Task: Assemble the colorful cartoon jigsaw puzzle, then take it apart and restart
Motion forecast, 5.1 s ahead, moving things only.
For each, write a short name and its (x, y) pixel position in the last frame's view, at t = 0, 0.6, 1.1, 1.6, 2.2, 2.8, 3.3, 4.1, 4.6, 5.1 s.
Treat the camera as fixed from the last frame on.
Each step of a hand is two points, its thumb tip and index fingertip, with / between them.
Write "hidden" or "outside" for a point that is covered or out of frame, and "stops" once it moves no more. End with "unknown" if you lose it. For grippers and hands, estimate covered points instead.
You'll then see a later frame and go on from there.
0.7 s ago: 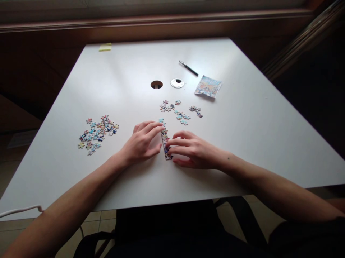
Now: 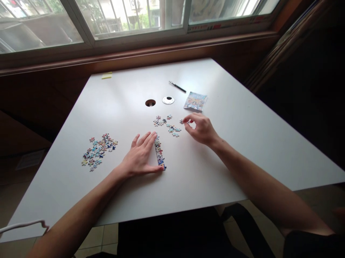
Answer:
left hand: (163, 169)/(158, 134) (160, 168)/(158, 134) (147, 137)/(148, 127) (145, 137)/(149, 131) (144, 138)/(149, 134) (145, 139)/(149, 135) (145, 139)/(150, 137) (148, 140)/(155, 137) (151, 142)/(157, 139) (151, 142)/(157, 138)
right hand: (186, 124)/(183, 124) (184, 127)/(181, 127) (178, 136)/(178, 134) (176, 139)/(174, 139) (187, 126)/(183, 125) (182, 131)/(177, 129) (184, 127)/(184, 127) (161, 131)/(160, 131) (162, 131)/(161, 134) (161, 131)/(160, 134)

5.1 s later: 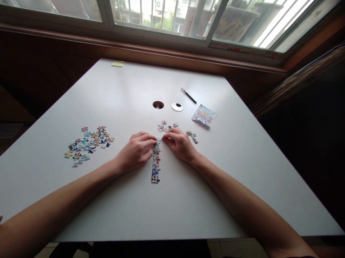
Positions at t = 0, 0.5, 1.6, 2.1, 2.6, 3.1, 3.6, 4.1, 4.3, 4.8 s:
right hand: (165, 138)/(163, 142) (185, 125)/(181, 125) (190, 125)/(185, 124) (180, 126)/(176, 122) (180, 126)/(180, 126) (167, 141)/(166, 141) (167, 141)/(167, 141) (179, 126)/(177, 127) (185, 130)/(183, 131) (182, 142)/(181, 142)

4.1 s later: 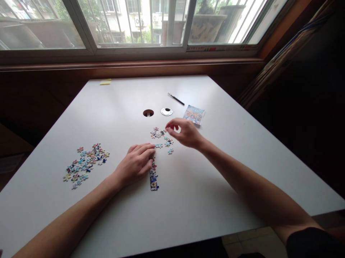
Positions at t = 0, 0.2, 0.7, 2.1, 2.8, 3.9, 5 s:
light blue jigsaw piece: (171, 151) (171, 151) hidden (164, 145) stops
right hand: (168, 130)/(167, 132) (174, 133)/(173, 134) (176, 144)/(175, 145) (167, 144)/(164, 145) (166, 144)/(164, 145) (172, 138)/(172, 138) (173, 143)/(171, 142)

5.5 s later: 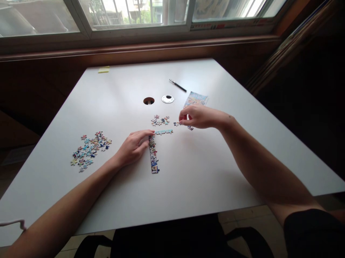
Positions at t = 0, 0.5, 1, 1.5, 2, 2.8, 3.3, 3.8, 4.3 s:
left hand: (147, 141)/(155, 135) (141, 136)/(142, 134) (139, 137)/(137, 135) (138, 140)/(139, 138) (139, 142)/(142, 143) (141, 142)/(144, 143) stops
right hand: (181, 123)/(182, 124) (192, 116)/(189, 117) (189, 117)/(181, 118) (181, 119)/(175, 119) (181, 120)/(174, 120) (177, 124)/(175, 124) (177, 124)/(175, 124) (178, 122)/(175, 122) (177, 121)/(179, 121)

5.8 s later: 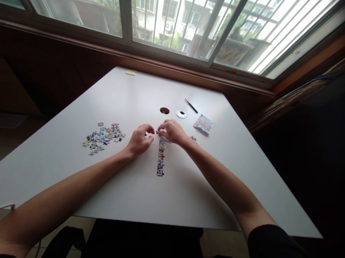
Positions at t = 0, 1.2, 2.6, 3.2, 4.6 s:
navy and orange jigsaw piece: (158, 133) hidden (167, 155) (165, 174) (166, 174)
left hand: (150, 137)/(154, 135) (147, 131)/(152, 131) (162, 153)/(166, 144) (160, 175)/(173, 145) (161, 173)/(172, 144)
right hand: (160, 132)/(159, 132) (175, 139)/(175, 140) (169, 156)/(170, 155) (169, 176)/(170, 173) (191, 147)/(191, 149)

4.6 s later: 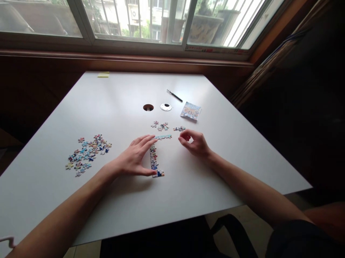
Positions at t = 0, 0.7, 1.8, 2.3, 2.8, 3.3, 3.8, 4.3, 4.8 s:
dark multicolored jigsaw piece: (163, 127) (163, 127) hidden (164, 127) (167, 123) (167, 149) (168, 172) stops
left hand: (155, 174)/(160, 142) (155, 168)/(159, 147) (154, 161)/(156, 149) (154, 161)/(156, 149) (155, 160)/(157, 149) (154, 171)/(160, 148) (155, 178)/(162, 144) stops
right hand: (180, 139)/(181, 141) (178, 126)/(175, 125) (167, 123)/(163, 120) (163, 126)/(161, 127) (166, 124)/(165, 124) (170, 148)/(167, 143) (170, 175)/(170, 171) stops

